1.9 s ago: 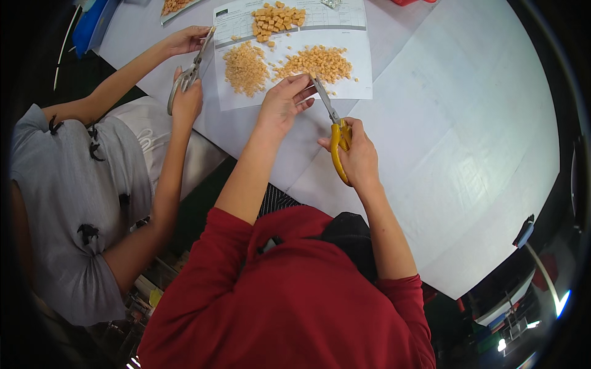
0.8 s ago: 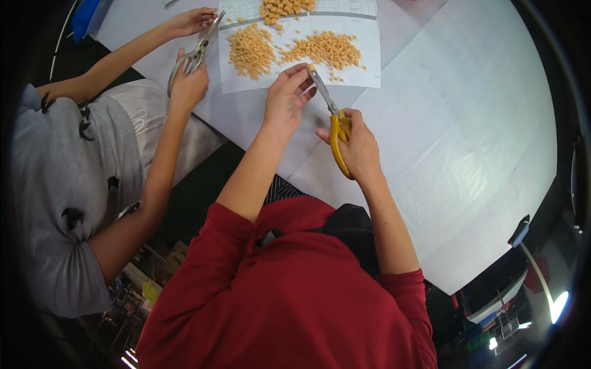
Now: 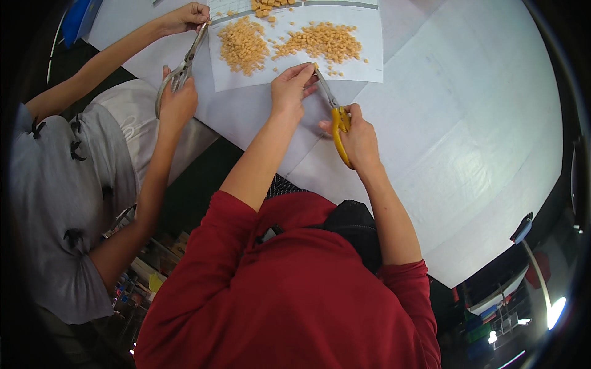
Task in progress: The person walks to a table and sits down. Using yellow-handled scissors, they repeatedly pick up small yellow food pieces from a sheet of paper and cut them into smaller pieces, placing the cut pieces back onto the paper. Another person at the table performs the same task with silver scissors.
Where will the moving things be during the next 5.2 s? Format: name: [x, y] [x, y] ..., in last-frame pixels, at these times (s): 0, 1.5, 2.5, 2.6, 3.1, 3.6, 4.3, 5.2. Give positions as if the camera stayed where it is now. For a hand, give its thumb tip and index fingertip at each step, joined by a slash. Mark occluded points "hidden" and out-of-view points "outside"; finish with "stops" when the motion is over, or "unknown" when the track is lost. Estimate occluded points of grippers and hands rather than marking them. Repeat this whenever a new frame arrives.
yellow-handled scissors: [337, 113] [337, 111] [337, 111] [337, 111] [339, 110] [342, 109] [345, 102] [356, 108]
left hand: [313, 66]/[311, 65] [312, 67]/[311, 62] [310, 63]/[305, 58] [310, 64]/[306, 58] [312, 62]/[311, 58] [308, 60]/[307, 52] [312, 54]/[308, 39] [321, 58]/[319, 55]
right hand: [319, 123]/[346, 114] [320, 123]/[346, 114] [316, 122]/[342, 115] [317, 122]/[343, 114] [320, 123]/[347, 113] [324, 123]/[352, 111] [329, 115]/[354, 105] [336, 118]/[362, 111]

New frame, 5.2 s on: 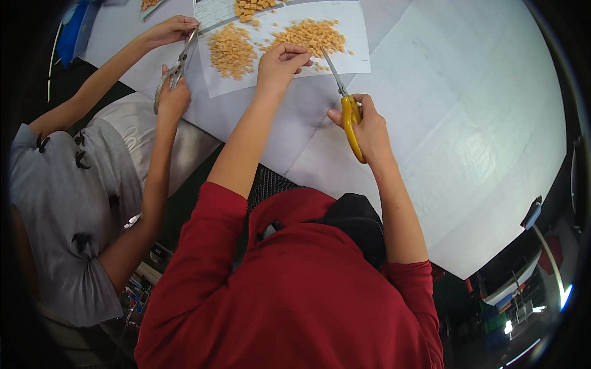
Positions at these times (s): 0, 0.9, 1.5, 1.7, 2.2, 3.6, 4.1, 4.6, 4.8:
yellow-handled scissors: [346, 101] [336, 101] [347, 99] [339, 99] [335, 101] [331, 101] [348, 95] [338, 102] [333, 102]
left hand: [308, 55]/[305, 53] [301, 55]/[301, 52] [309, 45]/[311, 39] [307, 49]/[309, 43] [302, 54]/[304, 48] [300, 58]/[298, 50] [305, 66]/[301, 61] [297, 53]/[296, 51] [296, 51]/[298, 48]
right hand: [327, 112]/[354, 103] [318, 115]/[346, 105] [328, 110]/[356, 101] [321, 111]/[349, 98] [315, 116]/[344, 101] [313, 114]/[339, 105] [327, 102]/[354, 99] [319, 116]/[346, 103] [314, 116]/[343, 103]

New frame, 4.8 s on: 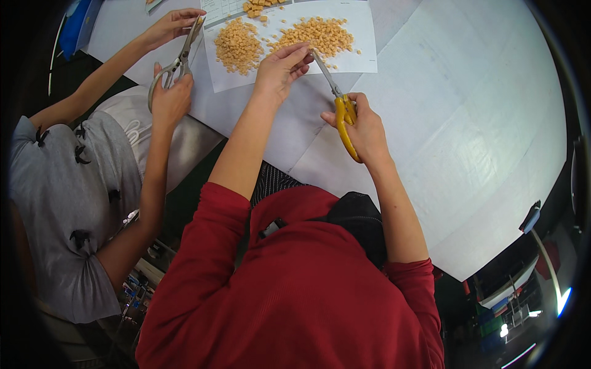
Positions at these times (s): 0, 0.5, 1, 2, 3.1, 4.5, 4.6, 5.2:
yellow-handled scissors: [340, 101] [340, 99] [366, 106] [345, 100] [350, 93] [332, 104] stops
small yellow food piece: hidden hidden hidden hidden [268, 15] [309, 61] [309, 61] [306, 55]
left hand: [304, 48]/[306, 45] [305, 50]/[306, 45] [309, 50]/[305, 47] [309, 47]/[308, 44] [271, 20]/[265, 15] [305, 62]/[305, 61] [306, 62]/[305, 61] [300, 55]/[304, 55]
right hand: [321, 114]/[349, 102] [323, 112]/[352, 100] [346, 115]/[373, 111] [325, 114]/[354, 100] [332, 104]/[356, 96] [314, 115]/[342, 108] [315, 115]/[343, 108] [313, 115]/[341, 103]

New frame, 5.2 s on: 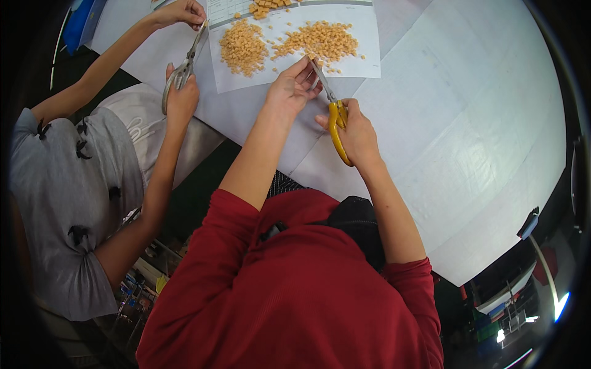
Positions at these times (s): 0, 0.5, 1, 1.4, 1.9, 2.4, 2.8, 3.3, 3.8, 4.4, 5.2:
yellow-handled scissors: [334, 107] [334, 106] [335, 105] [335, 104] [338, 103] [347, 94] [351, 96] [344, 101] [341, 103] [342, 102] [348, 103]
left hand: [303, 58]/[308, 58] [304, 59]/[310, 59] [306, 58]/[309, 58] [309, 60]/[308, 58] [307, 59]/[307, 51] [307, 51]/[307, 48] [319, 59]/[312, 60] [311, 48]/[313, 48] [308, 49]/[310, 52] [314, 53]/[313, 53] [313, 61]/[311, 58]
right hand: [316, 118]/[344, 107] [319, 118]/[345, 106] [324, 118]/[346, 106] [315, 114]/[344, 107] [319, 114]/[347, 105] [328, 104]/[356, 99] [333, 106]/[359, 101] [325, 113]/[353, 100] [321, 115]/[348, 105] [324, 115]/[352, 106] [328, 114]/[355, 106]

